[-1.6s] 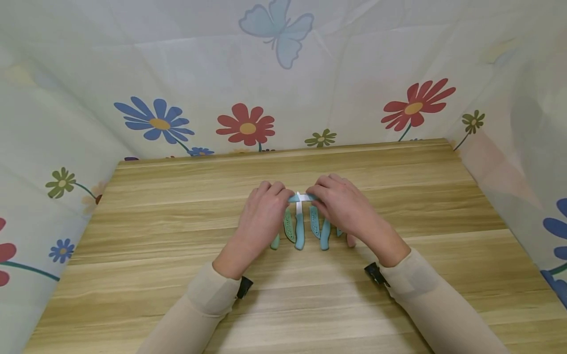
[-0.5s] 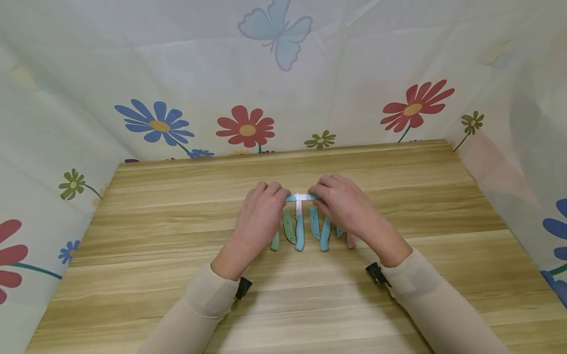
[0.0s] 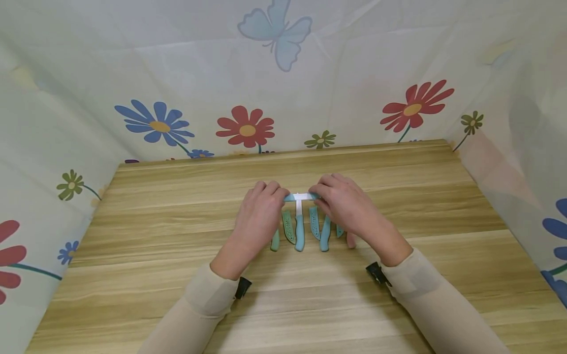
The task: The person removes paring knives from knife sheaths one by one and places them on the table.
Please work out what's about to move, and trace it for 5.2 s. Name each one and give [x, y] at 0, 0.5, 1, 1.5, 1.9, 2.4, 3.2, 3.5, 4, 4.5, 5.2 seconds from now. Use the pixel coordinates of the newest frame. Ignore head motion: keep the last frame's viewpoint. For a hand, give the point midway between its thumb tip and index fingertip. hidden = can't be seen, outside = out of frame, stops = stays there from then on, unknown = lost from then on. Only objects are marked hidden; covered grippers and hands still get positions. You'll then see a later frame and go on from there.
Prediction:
blue-handled paring knife with white blade: [291, 197] [290, 197] [288, 197] [287, 197] [286, 196] [284, 196] [283, 194] [280, 193] [278, 192] [267, 192] [246, 196]
blue knife sheath: [321, 197] [322, 196] [321, 196] [322, 196] [323, 195] [324, 194] [325, 193] [326, 192] [326, 191] [321, 191] [291, 198]
left hand: [279, 199] [278, 198] [278, 198] [276, 197] [275, 197] [274, 195] [271, 194] [269, 193] [267, 192] [255, 195] [237, 201]
right hand: [305, 198] [306, 197] [307, 197] [308, 197] [309, 197] [310, 196] [312, 194] [313, 193] [314, 192] [310, 192] [281, 197]

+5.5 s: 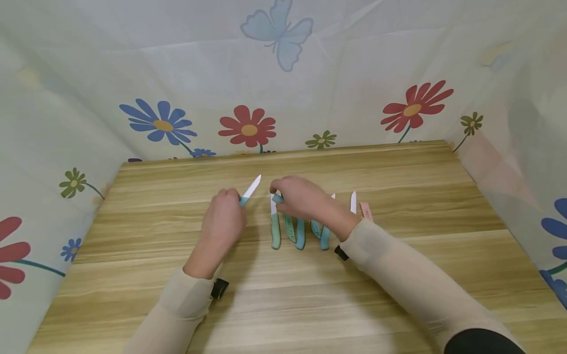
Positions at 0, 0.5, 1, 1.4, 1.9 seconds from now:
blue-handled paring knife with white blade: [244, 201] [241, 207] [243, 215] stops
blue knife sheath: [280, 200] [263, 208] hidden hidden hidden
left hand: [235, 205] [234, 210] [235, 218] stops
right hand: [270, 198] [258, 207] [254, 218] [250, 219] [249, 216]

